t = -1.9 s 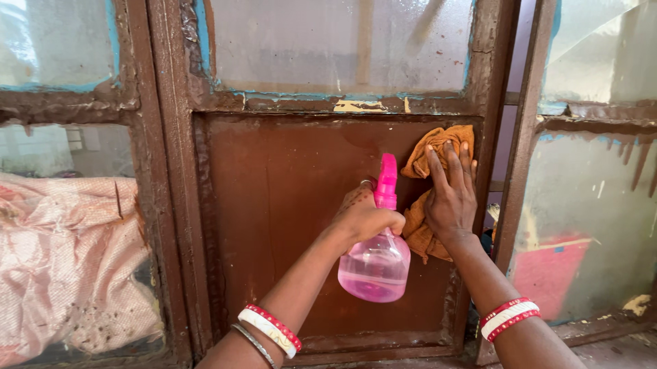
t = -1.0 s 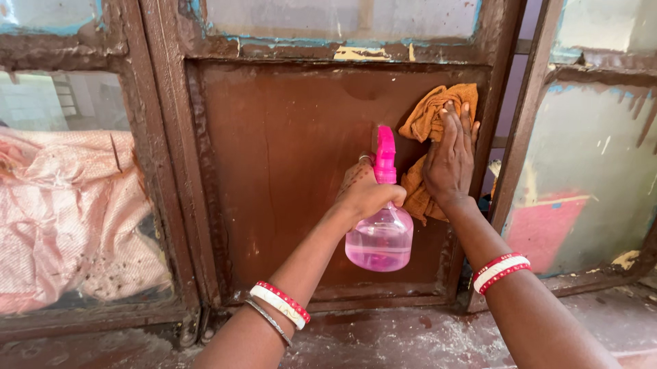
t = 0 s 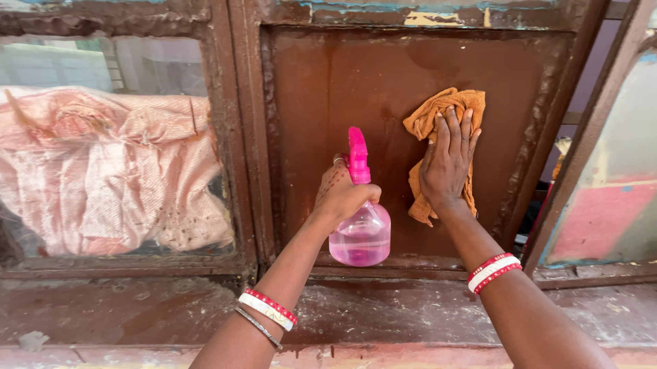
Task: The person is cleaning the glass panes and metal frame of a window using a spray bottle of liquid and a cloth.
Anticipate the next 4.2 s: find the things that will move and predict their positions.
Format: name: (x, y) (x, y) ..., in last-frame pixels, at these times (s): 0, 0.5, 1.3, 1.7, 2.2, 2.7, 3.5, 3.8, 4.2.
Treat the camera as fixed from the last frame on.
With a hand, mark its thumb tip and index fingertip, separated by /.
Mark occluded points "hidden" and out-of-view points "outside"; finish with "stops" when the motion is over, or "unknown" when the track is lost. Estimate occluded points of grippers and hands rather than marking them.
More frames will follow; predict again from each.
pink spray bottle: (360, 213) (318, 221) (268, 244) (238, 265) (223, 269) (219, 264) (210, 267) (200, 273) (187, 271)
orange cloth: (443, 152) (395, 160) (310, 198) (285, 214) (271, 229) (283, 226) (280, 226) (277, 224) (284, 202)
left hand: (373, 197)/(358, 177) (334, 204)/(318, 181) (289, 225)/(273, 195) (261, 246)/(237, 211) (244, 257)/(214, 218) (236, 253)/(204, 215) (227, 255)/(204, 229) (226, 236)/(180, 211) (246, 208)/(220, 176)
right hand: (435, 141)/(442, 114) (385, 151)/(383, 124) (309, 191)/(291, 164) (292, 206)/(268, 178) (282, 218)/(251, 198) (293, 215)/(265, 195) (289, 213)/(262, 194) (290, 213)/(260, 191) (298, 192)/(269, 166)

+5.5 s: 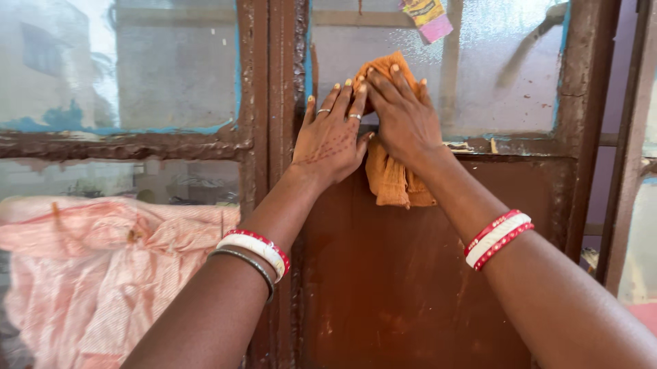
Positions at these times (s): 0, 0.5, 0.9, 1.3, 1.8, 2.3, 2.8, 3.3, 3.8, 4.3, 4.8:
orange cloth: (395, 131) (449, 93) (506, 87) (511, 89) (430, 56) (397, 113) (468, 103) (527, 111) (469, 101) (416, 103) (450, 52)
left hand: (369, 136)/(360, 87) (398, 103)/(389, 60) (400, 88)/(378, 44) (403, 91)/(379, 40) (398, 86)/(370, 33) (398, 90)/(371, 37) (399, 95)/(378, 47) (403, 96)/(380, 48) (403, 95)/(376, 43) (405, 103)/(381, 43) (408, 102)/(379, 44)
right hand: (384, 119)/(368, 81) (449, 65)/(437, 27) (499, 57)/(504, 21) (504, 49)/(523, 9) (412, 25)/outside (370, 102)/(363, 77) (468, 78)/(444, 58) (526, 79)/(526, 48) (442, 69)/(454, 37) (384, 79)/(382, 65) (437, 17)/outside

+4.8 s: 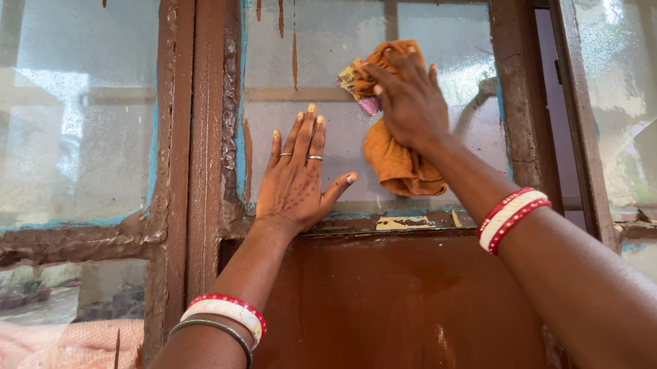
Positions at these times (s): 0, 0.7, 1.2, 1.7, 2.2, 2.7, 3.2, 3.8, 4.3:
orange cloth: (395, 123) (478, 143) (483, 165) (423, 167) (372, 176) (461, 166) (468, 132) (377, 105) (333, 157)
left hand: (355, 176)/(318, 117) (351, 172)/(315, 117) (355, 174)/(321, 119) (352, 172)/(319, 116) (352, 177)/(317, 115) (350, 173)/(316, 117) (354, 176)/(321, 118) (351, 170)/(315, 115) (329, 153)/(283, 104)
right hand: (377, 90)/(367, 67) (466, 104)/(466, 79) (467, 133)/(470, 105) (408, 135)/(410, 105) (343, 157)/(332, 124) (439, 136)/(434, 107) (446, 95)/(453, 66) (342, 67)/(350, 41) (301, 148)/(279, 123)

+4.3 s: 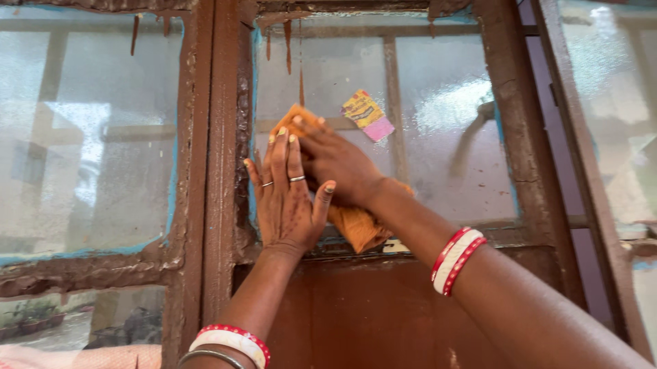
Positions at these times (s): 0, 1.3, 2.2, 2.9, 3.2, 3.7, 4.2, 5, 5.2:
orange cloth: (339, 182) (401, 135) (474, 162) (481, 187) (473, 193) (433, 192) (351, 199) (429, 187) (462, 185)
left hand: (334, 180)/(290, 136) (366, 158)/(332, 117) (367, 162)/(333, 124) (349, 178)/(327, 138) (330, 190)/(316, 148) (331, 189)/(315, 147) (328, 183)/(296, 136) (330, 188)/(296, 139) (331, 189)/(296, 140)
right hand: (308, 175)/(287, 153) (383, 104)/(377, 84) (466, 125)/(462, 100) (468, 155)/(465, 128) (458, 160)/(459, 131) (419, 158)/(423, 128) (337, 179)/(322, 146) (409, 162)/(397, 136) (445, 157)/(434, 128)

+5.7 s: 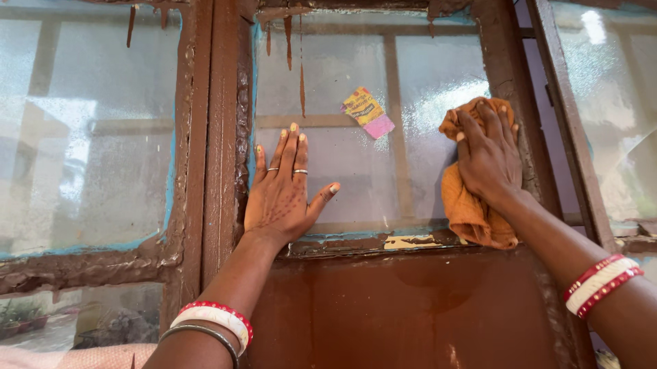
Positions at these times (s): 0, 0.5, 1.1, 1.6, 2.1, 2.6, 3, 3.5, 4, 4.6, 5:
orange cloth: (476, 174) (422, 142) (345, 167) (329, 200) (343, 220) (380, 217) (443, 222) (508, 244) (495, 269) (424, 285) (353, 295)
left hand: (336, 186)/(300, 136) (336, 186)/(300, 134) (334, 182)/(298, 129) (334, 189)/(298, 134) (332, 205)/(294, 153) (327, 221)/(292, 175) (328, 243)/(291, 196) (330, 270)/(293, 217) (332, 285)/(294, 229) (335, 297)/(296, 233) (336, 298)/(297, 234)
right hand: (461, 138)/(462, 110) (406, 111)/(408, 83) (317, 141)/(307, 116) (299, 192)/(290, 153) (318, 208)/(305, 180) (368, 195)/(349, 167) (445, 199)/(416, 167) (492, 216)/(484, 185) (488, 241)/(483, 215) (416, 253)/(410, 232) (345, 279)/(330, 244)

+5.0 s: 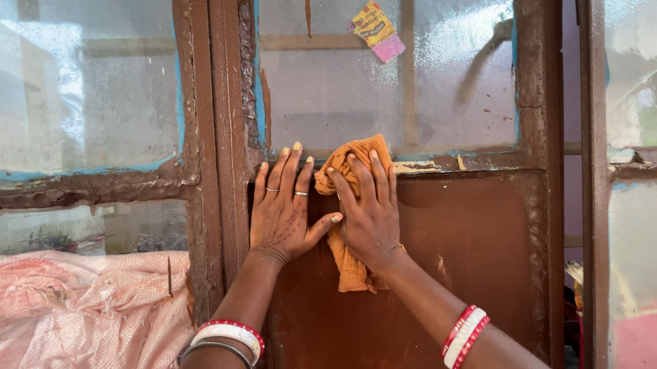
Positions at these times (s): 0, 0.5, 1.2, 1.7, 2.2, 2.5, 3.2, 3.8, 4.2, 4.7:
orange cloth: (357, 211) (392, 209) (384, 212) (331, 218) (329, 243) (326, 278) (294, 237) (285, 240) (291, 278) (275, 252)
left hand: (342, 214)/(306, 158) (339, 213)/(305, 161) (322, 228)/(296, 168) (317, 224)/(286, 170) (317, 231)/(284, 177) (312, 241)/(279, 184) (282, 229)/(233, 189) (284, 238)/(234, 195) (279, 257)/(226, 196) (267, 252)/(215, 193)
right hand: (350, 198)/(337, 167) (391, 203)/(356, 176) (366, 201)/(347, 177) (307, 219)/(301, 181) (309, 242)/(293, 212) (304, 278)/(293, 259) (283, 231)/(258, 217) (264, 242)/(243, 214) (280, 274)/(249, 257) (265, 244)/(230, 219)

